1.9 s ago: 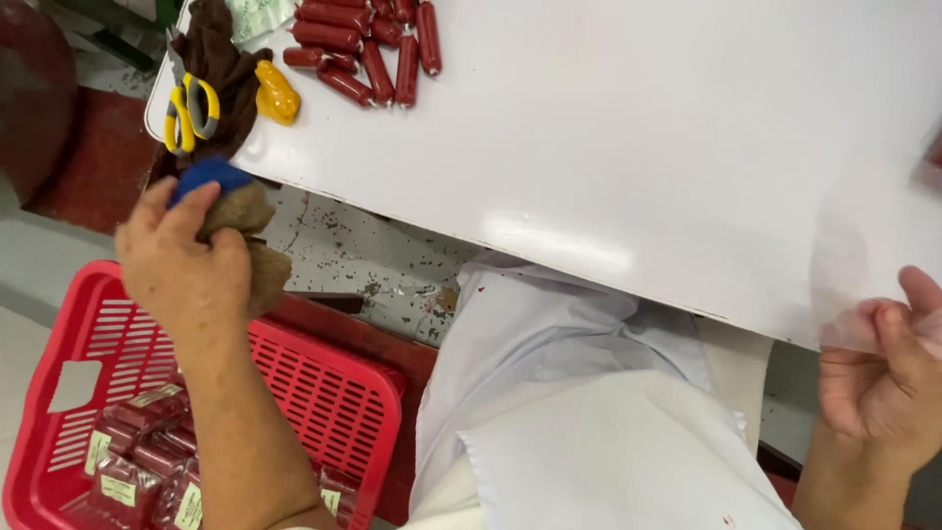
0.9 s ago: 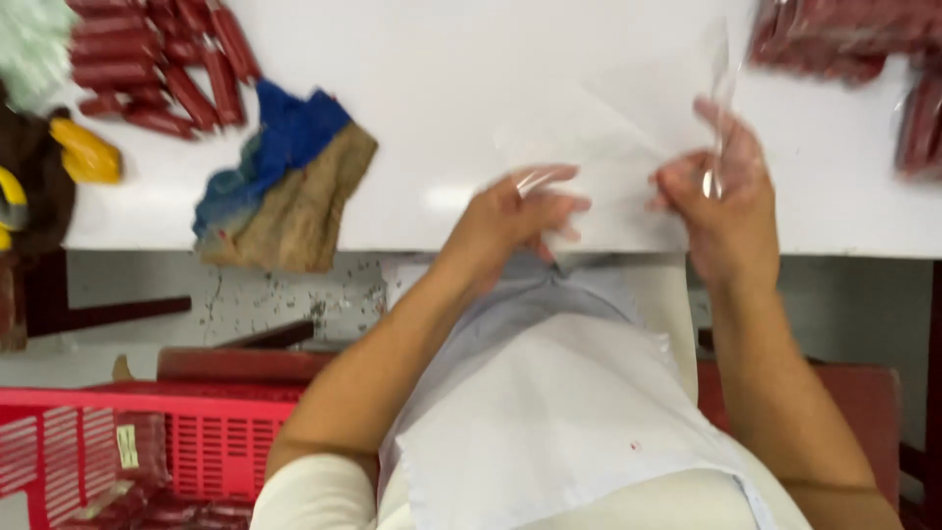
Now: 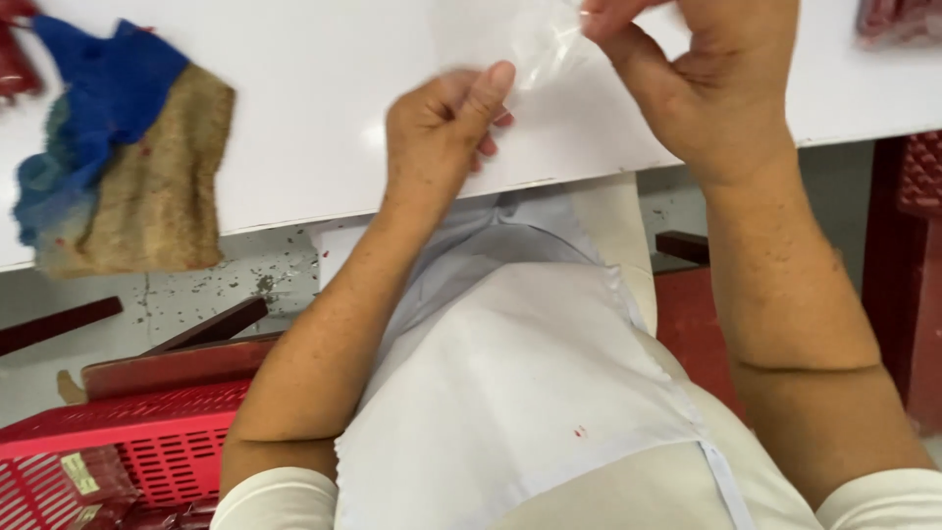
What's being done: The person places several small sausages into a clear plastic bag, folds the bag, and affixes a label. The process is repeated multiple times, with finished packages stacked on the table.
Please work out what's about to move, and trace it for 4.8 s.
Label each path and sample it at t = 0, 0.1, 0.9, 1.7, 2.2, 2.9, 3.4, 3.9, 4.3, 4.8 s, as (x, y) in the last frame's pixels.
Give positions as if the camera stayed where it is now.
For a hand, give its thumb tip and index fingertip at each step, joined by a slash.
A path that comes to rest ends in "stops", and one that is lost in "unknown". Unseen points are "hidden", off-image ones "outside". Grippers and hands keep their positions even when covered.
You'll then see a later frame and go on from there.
clear plastic bag: (515, 44) (480, 65) outside outside outside outside outside stops
small red sausage: hidden hidden hidden (267, 29) (386, 110) (386, 110) (386, 110) (384, 99) (456, 135) (475, 125)
small red sausage: hidden hidden hidden hidden outside outside outside (400, 25) (418, 120) (456, 112)
small red sausage: hidden hidden hidden hidden outside outside outside outside outside (435, 101)
left hand: (509, 73)/(497, 83) (508, 70)/outside outside outside outside outside outside (391, 132)/(366, 45) outside (454, 126)/(427, 85)
right hand: (587, 1)/(610, 2) (511, 88)/(575, 82) (540, 103)/(528, 77) (574, 126)/(553, 113) unknown

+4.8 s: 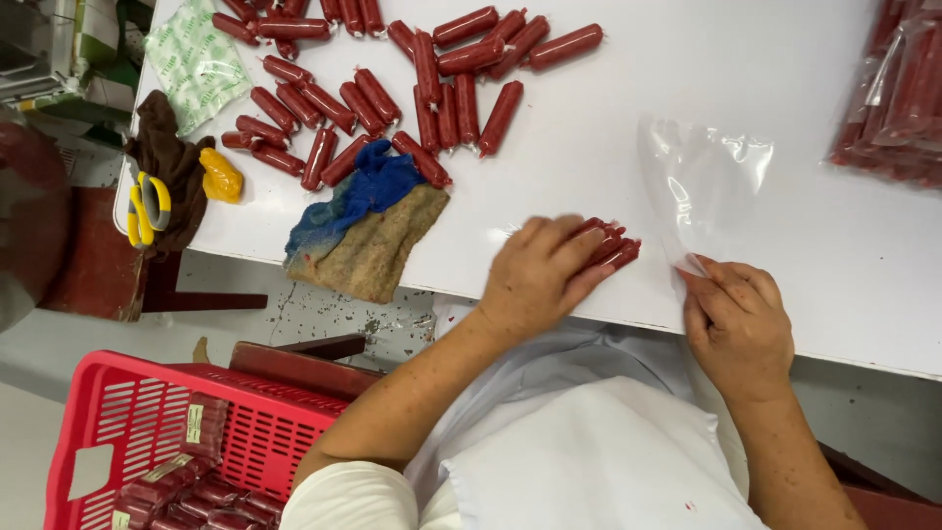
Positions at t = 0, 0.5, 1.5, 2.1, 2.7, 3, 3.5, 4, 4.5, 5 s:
clear plastic bag: (704, 191) (706, 193) (702, 185) (705, 187) (637, 191) (650, 190) (709, 203) (721, 205) (643, 232) (604, 227)
small red sausage: (615, 258) (610, 268) (652, 266) (586, 218) (606, 357) (599, 347) (628, 331) hidden hidden hidden
small red sausage: (603, 244) (587, 254) (629, 253) hidden hidden hidden hidden hidden hidden hidden
small red sausage: (587, 231) (571, 236) (614, 235) hidden hidden hidden hidden hidden hidden hidden
small red sausage: (564, 47) (568, 45) (568, 222) (570, 184) (642, 274) (628, 265) (627, 265) (638, 211) (632, 211) (607, 196)
left hand: (605, 255)/(595, 225) (537, 74)/(536, 39) (633, 277)/(646, 253) (557, 227)/(585, 200) (609, 326)/(631, 306) (611, 328)/(627, 298) (634, 319)/(626, 274) (651, 272)/(632, 229) (605, 290)/(603, 201) (620, 267)/(624, 225)
right hand: (704, 282)/(685, 274) (705, 283)/(693, 280) (698, 282)/(694, 274) (713, 293)/(689, 264) (639, 289)/(639, 279) (666, 287)/(653, 240) (670, 309)/(650, 247) (637, 299)/(624, 241) (602, 314)/(575, 259) (681, 225)/(677, 204)

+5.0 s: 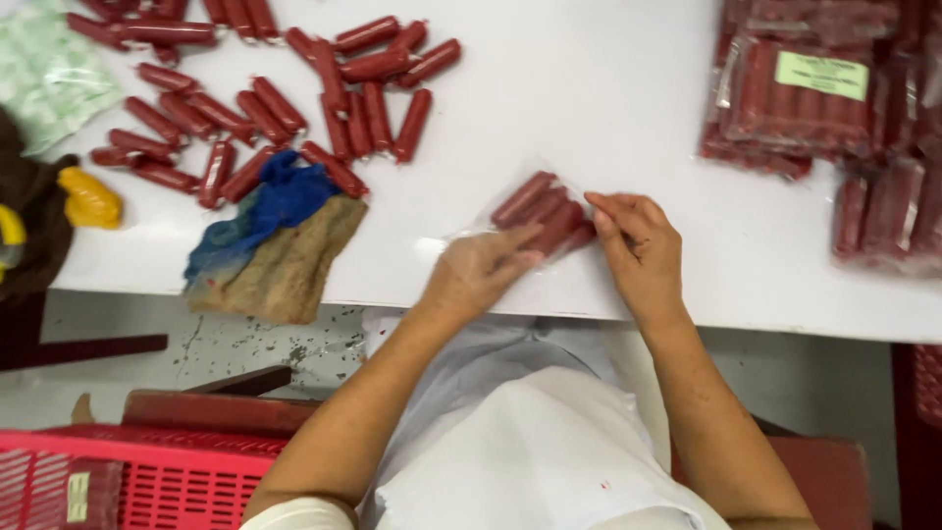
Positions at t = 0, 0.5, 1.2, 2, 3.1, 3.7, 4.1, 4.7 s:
clear plastic bag: (523, 228) (507, 233) (503, 234) (510, 228) (540, 198) (541, 214) stops
small red sausage: hidden (551, 252) (545, 258) (553, 253) (579, 216) (589, 193) (581, 187) (584, 205)
small red sausage: (523, 199) (518, 191) (504, 197) (509, 192) (517, 160) (508, 171) (501, 171) (510, 158)
small red sausage: (430, 63) (430, 63) (449, 57) (441, 271) hidden hidden hidden hidden
left hand: (540, 265)/(540, 225) (510, 259)/(516, 245) (415, 67)/(438, 54) (422, 285)/(416, 264) (504, 233)/(511, 234) (488, 271)/(475, 270) (474, 282)/(463, 289) (557, 221)/(553, 194)
right hand: (590, 222)/(584, 202) (568, 236)/(564, 198) (566, 236)/(556, 199) (575, 238)/(568, 185) (580, 153)/(561, 107) (511, 251)/(493, 208) (504, 215)/(496, 197) (551, 296)/(545, 286)

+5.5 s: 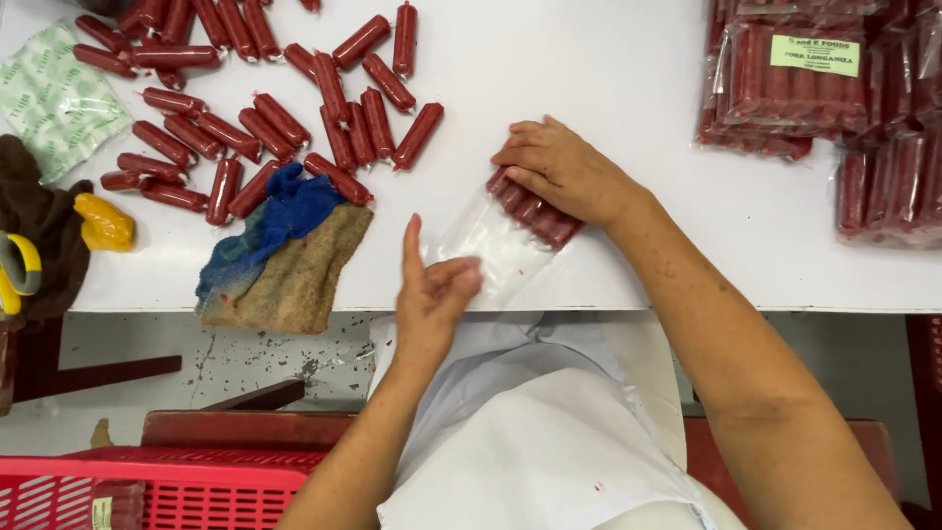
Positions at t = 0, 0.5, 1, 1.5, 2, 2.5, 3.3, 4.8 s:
clear plastic bag: (508, 236) (513, 210) (518, 207) (523, 207) (523, 207) (523, 207) (523, 207) (529, 202)
light green paper label: hidden hidden hidden hidden hidden hidden outside (500, 203)
small red sausage: (500, 181) (538, 160) (535, 160) (546, 156) stops
left hand: (473, 278)/(417, 221) (432, 247)/(436, 219) (452, 250)/(501, 251) (306, 289)/(273, 258) (329, 289)/(296, 259) (346, 286)/(336, 257) (326, 275)/(298, 247) (491, 211)/(487, 209)
right hand: (507, 169)/(497, 159) (546, 183)/(542, 138) (549, 185)/(545, 138) (558, 187)/(553, 134) (625, 10)/outside outside outside (568, 254)/(577, 135)

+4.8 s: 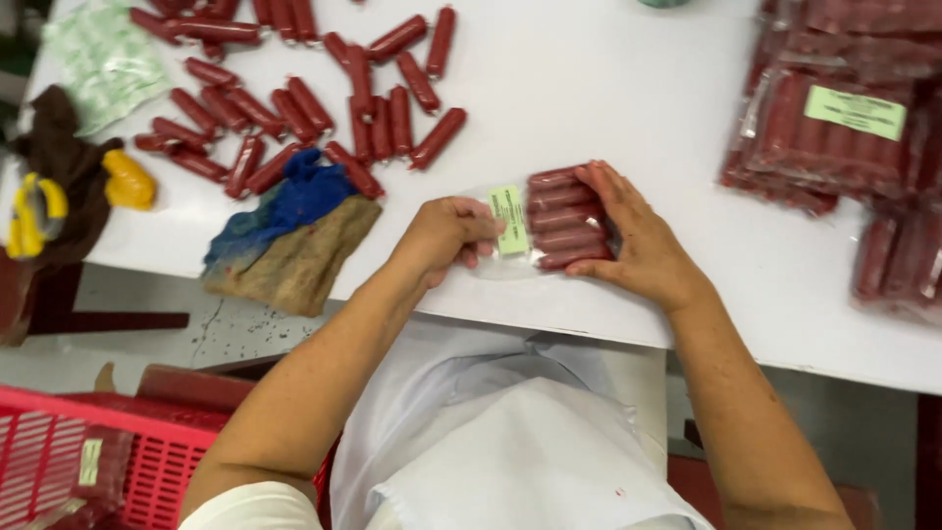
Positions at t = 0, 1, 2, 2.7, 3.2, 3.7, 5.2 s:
clear plastic bag: (537, 224) (529, 227) (599, 278) (609, 286) (619, 210) (824, 123) (810, 113)
light green paper label: (508, 221) (546, 223) hidden hidden (636, 193) (836, 95) (834, 82)
left hand: (498, 227)/(495, 224) (492, 273)/(491, 258) (572, 306)/(583, 278) (596, 307)/(640, 292) (650, 215)/(636, 206) (845, 90)/(771, 110) (115, 118)/(99, 104)
right hand: (566, 282)/(593, 166) (524, 166)/(507, 158) (684, 276)/(670, 277) (642, 310)/(666, 240) (702, 300)/(803, 255) (714, 295)/(798, 266) (680, 285)/(689, 259)

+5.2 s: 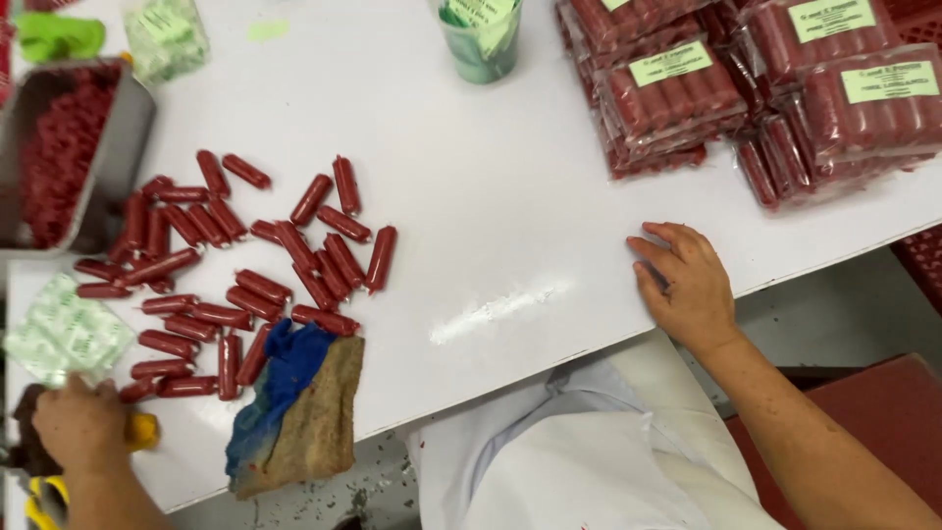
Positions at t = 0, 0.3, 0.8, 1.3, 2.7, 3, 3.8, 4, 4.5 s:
clear plastic bag: hidden hidden (507, 330) (546, 249) (537, 221) (530, 229) (537, 220) stops
small red sausage: (344, 261) (344, 261) (344, 261) (344, 261) (344, 261) (359, 254) (416, 277) (434, 284) (434, 284)
small red sausage: (346, 184) (346, 184) (346, 184) (346, 184) (346, 184) (346, 184) (437, 253) hidden hidden
small red sausage: (297, 247) (297, 247) (297, 247) (297, 247) (297, 247) (297, 247) (297, 247) (297, 247) (424, 268)
left hand: (104, 381)/(85, 376) (85, 392)/(37, 358) (450, 349)/(451, 269) (535, 272)/(525, 270) (411, 269)/(386, 254) (370, 275)/(348, 243) (440, 265)/(431, 241) (406, 265)/(381, 248) (423, 289)/(419, 266)
right hand: (641, 264)/(634, 241) (648, 266)/(642, 240) (550, 345)/(545, 270) (595, 246)/(621, 186) (551, 291)/(543, 296) (545, 302)/(533, 295) (546, 293)/(539, 286) (545, 296)/(538, 289) (555, 287)/(537, 292)

